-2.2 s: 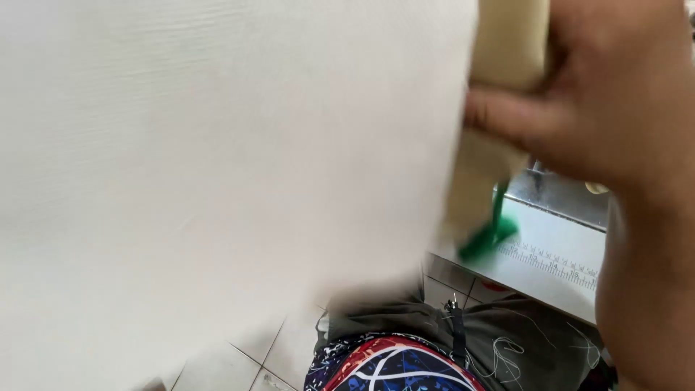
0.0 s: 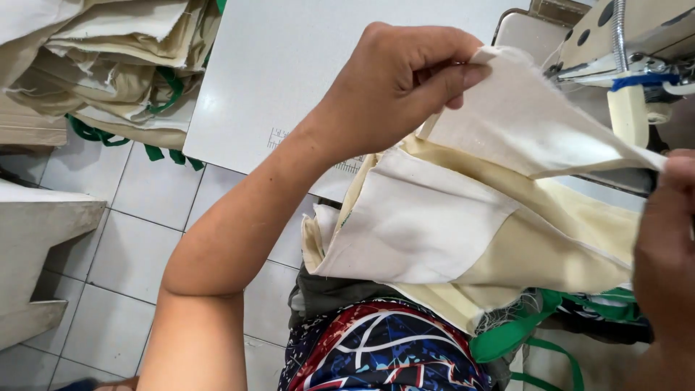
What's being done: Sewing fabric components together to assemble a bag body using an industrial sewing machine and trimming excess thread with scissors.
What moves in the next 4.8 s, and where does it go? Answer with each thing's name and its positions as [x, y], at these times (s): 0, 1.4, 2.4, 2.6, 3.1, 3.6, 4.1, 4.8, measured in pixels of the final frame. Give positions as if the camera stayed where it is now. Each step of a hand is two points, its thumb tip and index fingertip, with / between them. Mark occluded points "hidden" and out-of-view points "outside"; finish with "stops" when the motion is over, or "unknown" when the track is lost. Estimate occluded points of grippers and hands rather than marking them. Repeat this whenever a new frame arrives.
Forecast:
white and cream fabric bag with green handles: [489, 212] [459, 205] [482, 201] [483, 202] [481, 198] [477, 211] [464, 209] [448, 215]
left hand: [481, 76]/[481, 87] [399, 171]/[397, 161] [438, 187]/[445, 149] [435, 161]/[443, 137] [445, 136]/[441, 146] [455, 139]/[456, 150] [438, 148]/[439, 156] [419, 163]/[423, 165]

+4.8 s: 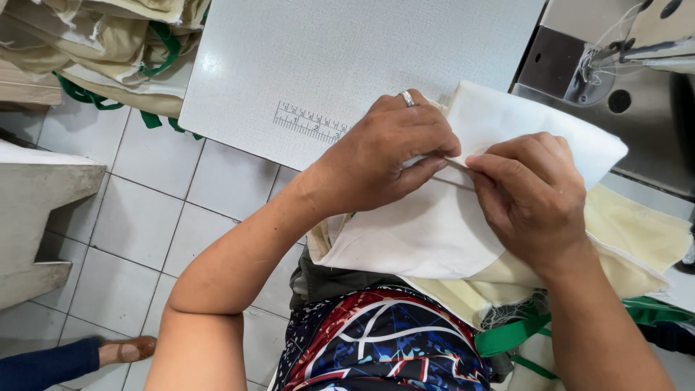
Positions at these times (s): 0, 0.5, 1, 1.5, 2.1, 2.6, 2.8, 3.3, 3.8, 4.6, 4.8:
white and cream fabric bag with green handles: [472, 217] [485, 218] [480, 214] [483, 216] [465, 218] [463, 218] [459, 221] [445, 226] [442, 222] [449, 214] [445, 217]
left hand: [444, 156]/[449, 160] [450, 151]/[449, 155] [445, 154]/[464, 142] [442, 147]/[456, 147] [429, 153]/[443, 161] [426, 175]/[442, 171] [421, 180]/[432, 162] [436, 200]/[408, 168] [427, 179]/[429, 165] [427, 171]/[436, 169] [424, 170]/[435, 173]
right hand: [475, 160]/[473, 162] [474, 160]/[475, 156] [476, 157]/[477, 156] [468, 157]/[469, 152] [463, 164]/[455, 162] [466, 173]/[458, 171] [464, 178]/[456, 176] [449, 189]/[444, 181] [448, 179]/[440, 173] [465, 166]/[457, 162] [461, 175]/[449, 170]

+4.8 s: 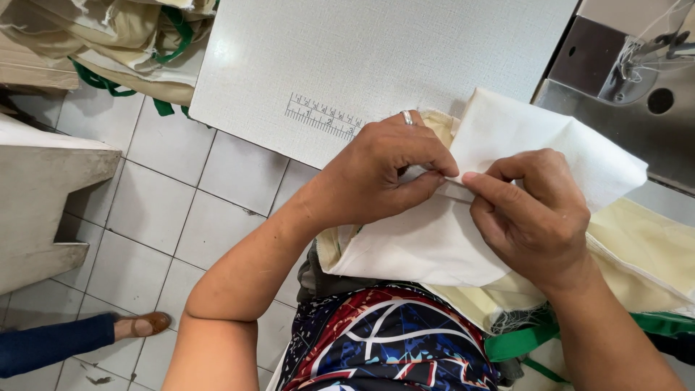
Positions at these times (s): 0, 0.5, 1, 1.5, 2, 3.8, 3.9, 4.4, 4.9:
white and cream fabric bag with green handles: [462, 223] [457, 226] [454, 229] [465, 233] [470, 212] [299, 151] [353, 151] [409, 184] [404, 185]
left hand: [442, 173]/[453, 177] [460, 190]/[454, 189] [444, 179]/[445, 172] [448, 194]/[437, 190] [421, 267]/[408, 207] [467, 10]/[466, 17] [510, 34]/[504, 46] [572, 125]/[601, 97] [578, 121]/[562, 135]
right hand: [480, 179]/[468, 174] [468, 193]/[464, 190] [465, 197]/[461, 189] [465, 197]/[468, 179] [452, 234]/[464, 245] [449, 115]/[430, 108] [472, 168]/[471, 126] [587, 192]/[592, 177] [562, 171]/[580, 158]

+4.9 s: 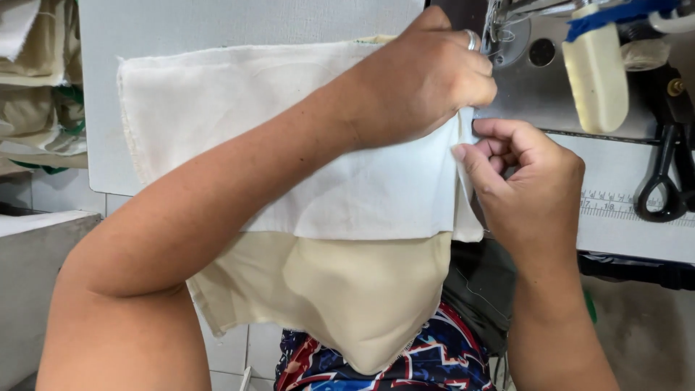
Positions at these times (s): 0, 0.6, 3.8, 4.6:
white and cream fabric bag with green handles: [315, 201] [284, 167] [331, 177] [358, 175]
left hand: [460, 95]/[449, 113] [451, 147]/[456, 117] [471, 112]/[488, 76] [461, 261]/[422, 276]
right hand: [463, 148]/[477, 129] [487, 147]/[485, 125] [670, 196]/[678, 172] [475, 233]/[438, 219]

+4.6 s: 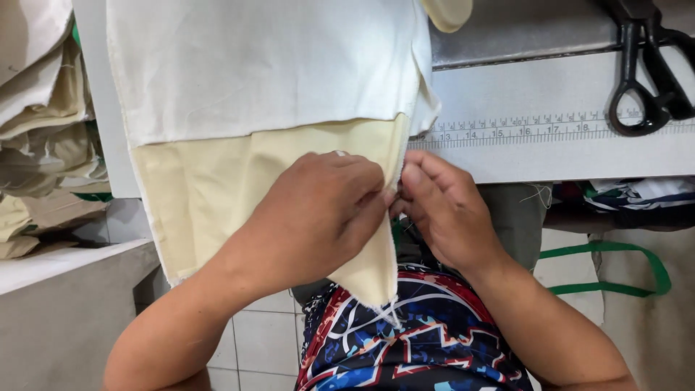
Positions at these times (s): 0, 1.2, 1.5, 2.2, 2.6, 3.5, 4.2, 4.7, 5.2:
white and cream fabric bag with green handles: [277, 130] [269, 135] [252, 132] [256, 135] [249, 137] [259, 137] [285, 181] [248, 134] [249, 132]
left hand: [389, 196]/[349, 214] [405, 197]/[391, 208] [388, 192]/[359, 212] [387, 185]/[388, 184] [388, 190]/[387, 187] [388, 184]/[396, 185] [423, 74]/[410, 90] [394, 133]/[399, 109] [396, 139]/[396, 111]
right hand: [407, 171]/[380, 167] [365, 221]/[365, 178] [411, 224]/[408, 210] [409, 171]/[414, 175] [464, 125]/[463, 127] [430, 115]/[426, 108] [435, 131]/[429, 126] [416, 145]/[401, 130] [433, 134]/[404, 132]

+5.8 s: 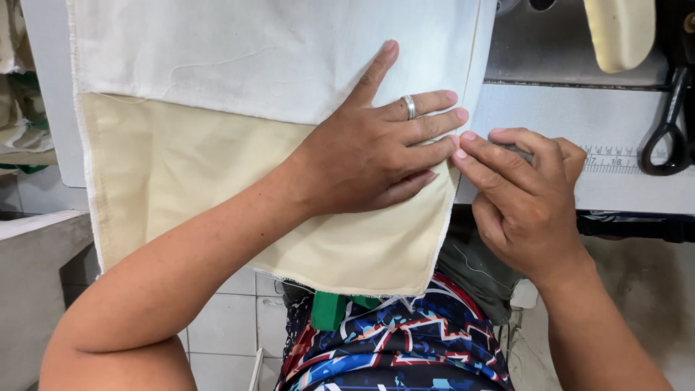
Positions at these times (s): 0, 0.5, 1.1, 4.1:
white and cream fabric bag with green handles: [271, 125] [280, 113] [268, 78] [318, 61]
left hand: [442, 166]/[456, 142] [452, 148]/[471, 116] [452, 96]/[467, 68] outside
right hand: [488, 172]/[454, 154] [512, 142]/[470, 124] [544, 98]/[493, 64] unknown

